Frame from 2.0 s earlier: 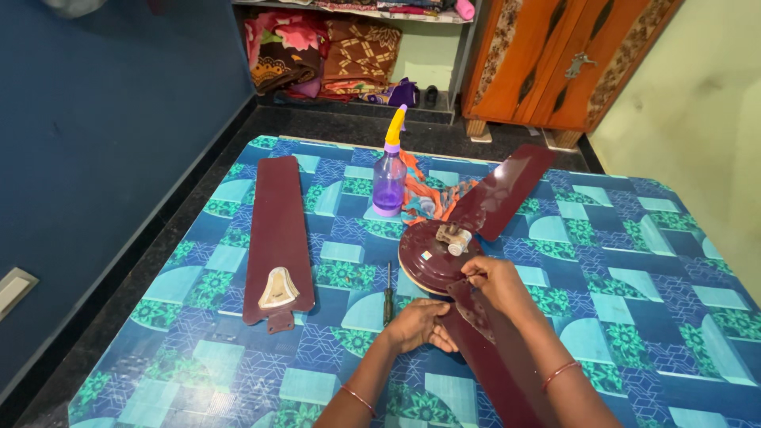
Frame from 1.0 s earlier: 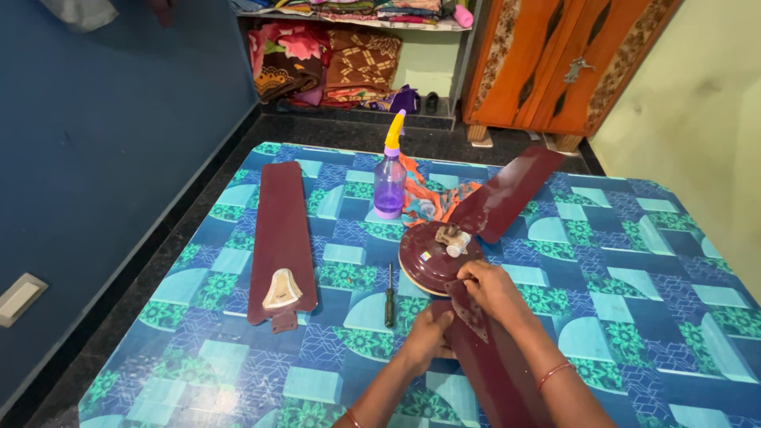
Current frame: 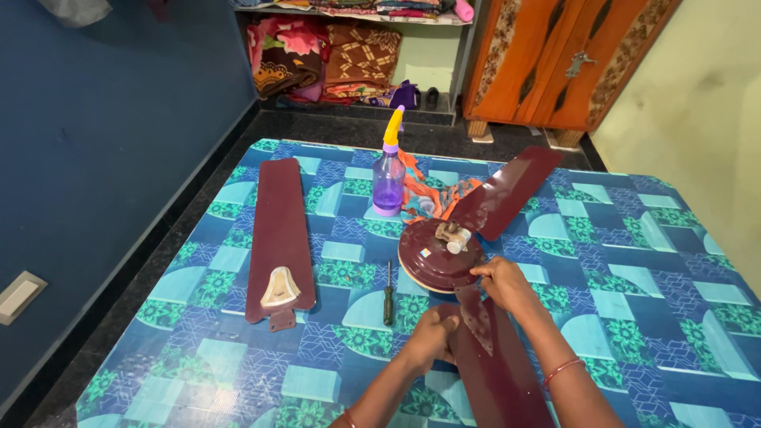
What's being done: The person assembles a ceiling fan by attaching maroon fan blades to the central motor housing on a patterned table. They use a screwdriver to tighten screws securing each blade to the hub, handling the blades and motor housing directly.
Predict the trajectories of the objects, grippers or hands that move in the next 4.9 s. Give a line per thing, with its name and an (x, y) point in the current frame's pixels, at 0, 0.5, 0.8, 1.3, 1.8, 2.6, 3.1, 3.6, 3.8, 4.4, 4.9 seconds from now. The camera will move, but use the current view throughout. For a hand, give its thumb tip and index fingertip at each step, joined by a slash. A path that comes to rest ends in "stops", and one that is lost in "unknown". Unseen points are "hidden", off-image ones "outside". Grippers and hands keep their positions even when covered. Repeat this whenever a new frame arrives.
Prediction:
right hand: (485, 282)/(473, 271) (473, 278)/(463, 262) (478, 277)/(469, 259) (485, 278)/(479, 263) (488, 279)/(485, 274) (466, 280)/(464, 273) (466, 279)/(465, 273) (466, 281)/(465, 276) (463, 280)/(466, 277) (469, 285)/(468, 280) (470, 280)/(469, 274)

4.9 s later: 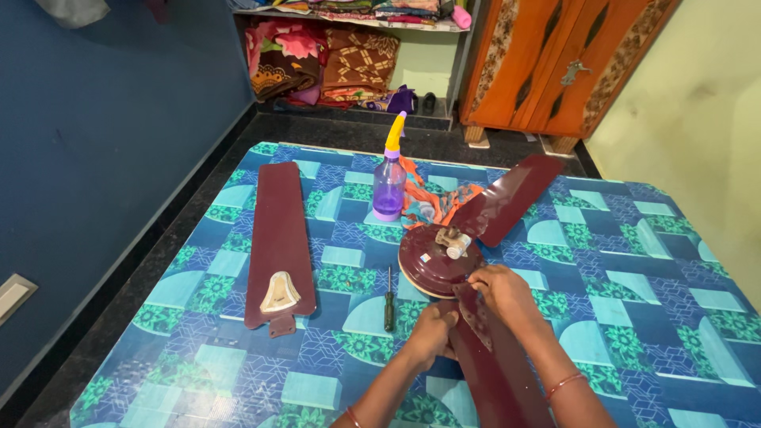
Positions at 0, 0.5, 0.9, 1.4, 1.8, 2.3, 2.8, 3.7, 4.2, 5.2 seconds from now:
maroon fan blade with pointed bracket: (496, 364) (494, 365) (490, 365) (488, 365) (484, 366) stops
green-handled screwdriver: (389, 303) (389, 303) (389, 303) (389, 303) (389, 303) (389, 303) (390, 306) (489, 247) (495, 253) (490, 263)
left hand: (455, 312)/(463, 310) (452, 312)/(461, 311) (449, 313)/(460, 315) (447, 316)/(454, 310) (444, 317)/(443, 306) (443, 314)/(449, 305) (444, 313)/(451, 320) (444, 313)/(447, 310) stops
right hand: (474, 284)/(473, 279) (472, 286)/(472, 281) (468, 285)/(469, 280) (468, 288)/(467, 284) (461, 289)/(469, 289) (448, 276)/(470, 285) (394, 304)/(385, 302) (483, 254)/(500, 219) (485, 257)/(507, 231) (495, 261)/(494, 249)

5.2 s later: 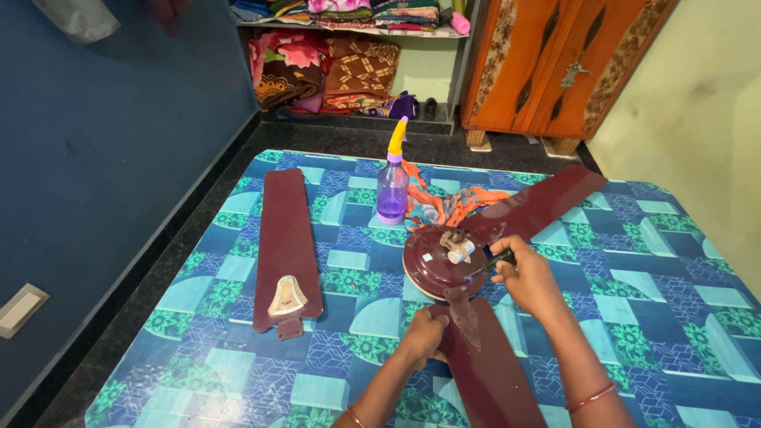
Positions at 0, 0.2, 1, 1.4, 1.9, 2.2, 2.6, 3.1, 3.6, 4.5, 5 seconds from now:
green-handled screwdriver: (492, 263) (492, 261) (490, 260) (489, 259) (544, 290) (553, 300) (567, 315) stops
right hand: (497, 261)/(496, 249) (498, 260)/(498, 248) (491, 258)/(494, 243) (489, 256)/(495, 242) (549, 293)/(534, 280) (531, 291)/(528, 283) (502, 273)/(504, 268) (492, 279)/(489, 274) (474, 284)/(470, 283) (468, 287)/(467, 288) (466, 286)/(469, 287)

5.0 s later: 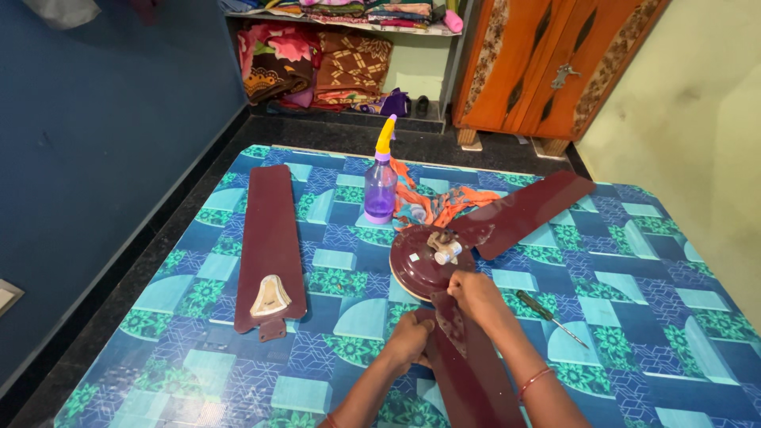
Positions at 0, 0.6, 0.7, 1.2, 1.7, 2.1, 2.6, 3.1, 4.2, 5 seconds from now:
green-handled screwdriver: (548, 316) (548, 316) (548, 316) (548, 316) (548, 316) (548, 316) (531, 291) (510, 258) (479, 258) (470, 259)
left hand: (430, 321)/(430, 321) (431, 320)/(436, 321) (432, 321)/(438, 321) (433, 319)/(441, 320) (435, 317)/(441, 316) (435, 318)/(439, 316) (436, 316)/(443, 310) (430, 316)/(445, 319) (427, 318)/(449, 333) (427, 320)/(450, 335)
right hand: (450, 288)/(453, 288) (447, 291)/(456, 289) (445, 292)/(458, 290) (451, 292)/(452, 287) (451, 278)/(464, 290) (452, 287)/(459, 286) (521, 296)/(507, 281) (511, 245)/(513, 226) (473, 249)/(482, 237) (468, 251)/(473, 229)

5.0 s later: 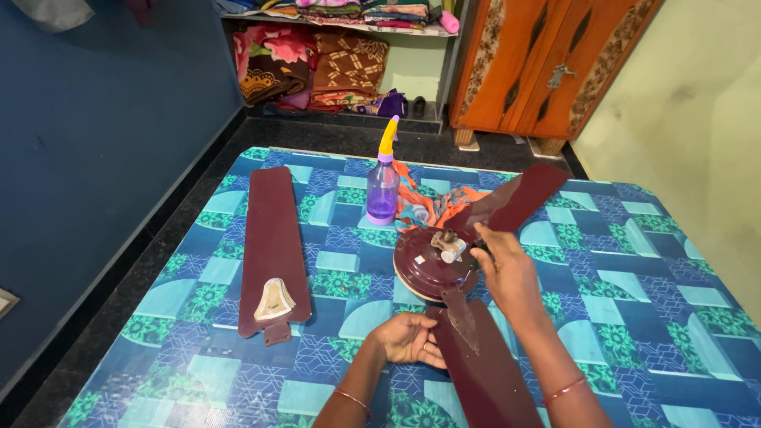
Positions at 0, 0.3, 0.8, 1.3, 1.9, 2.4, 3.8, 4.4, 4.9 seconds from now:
green-handled screwdriver: (477, 258) (479, 261) (475, 264) (481, 260) (477, 263) (478, 263) (491, 267) (477, 263) (463, 260)
right hand: (474, 250)/(479, 229) (475, 253)/(482, 243) (475, 250)/(468, 239) (478, 242)/(483, 235) (473, 251)/(465, 242) (484, 247)/(479, 237) (492, 248)/(502, 251) (473, 251)/(471, 249) (453, 257)/(456, 250)

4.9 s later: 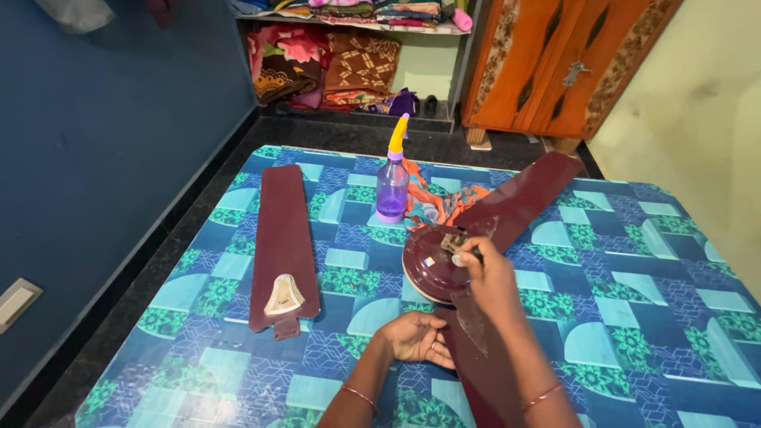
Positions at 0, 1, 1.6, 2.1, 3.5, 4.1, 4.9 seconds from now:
green-handled screwdriver: (474, 259) (498, 264) (507, 266) (504, 268) (499, 263) (500, 261) (473, 251)
left hand: (444, 322)/(465, 339) (447, 321)/(467, 336) (447, 321)/(467, 333) (448, 323)/(468, 335) (450, 323)/(469, 319) stops
right hand: (464, 256)/(468, 249) (485, 260)/(496, 251) (497, 261)/(506, 258) (496, 264)/(506, 260) (493, 253)/(499, 249) (502, 254)/(498, 248) (471, 227)/(465, 233)

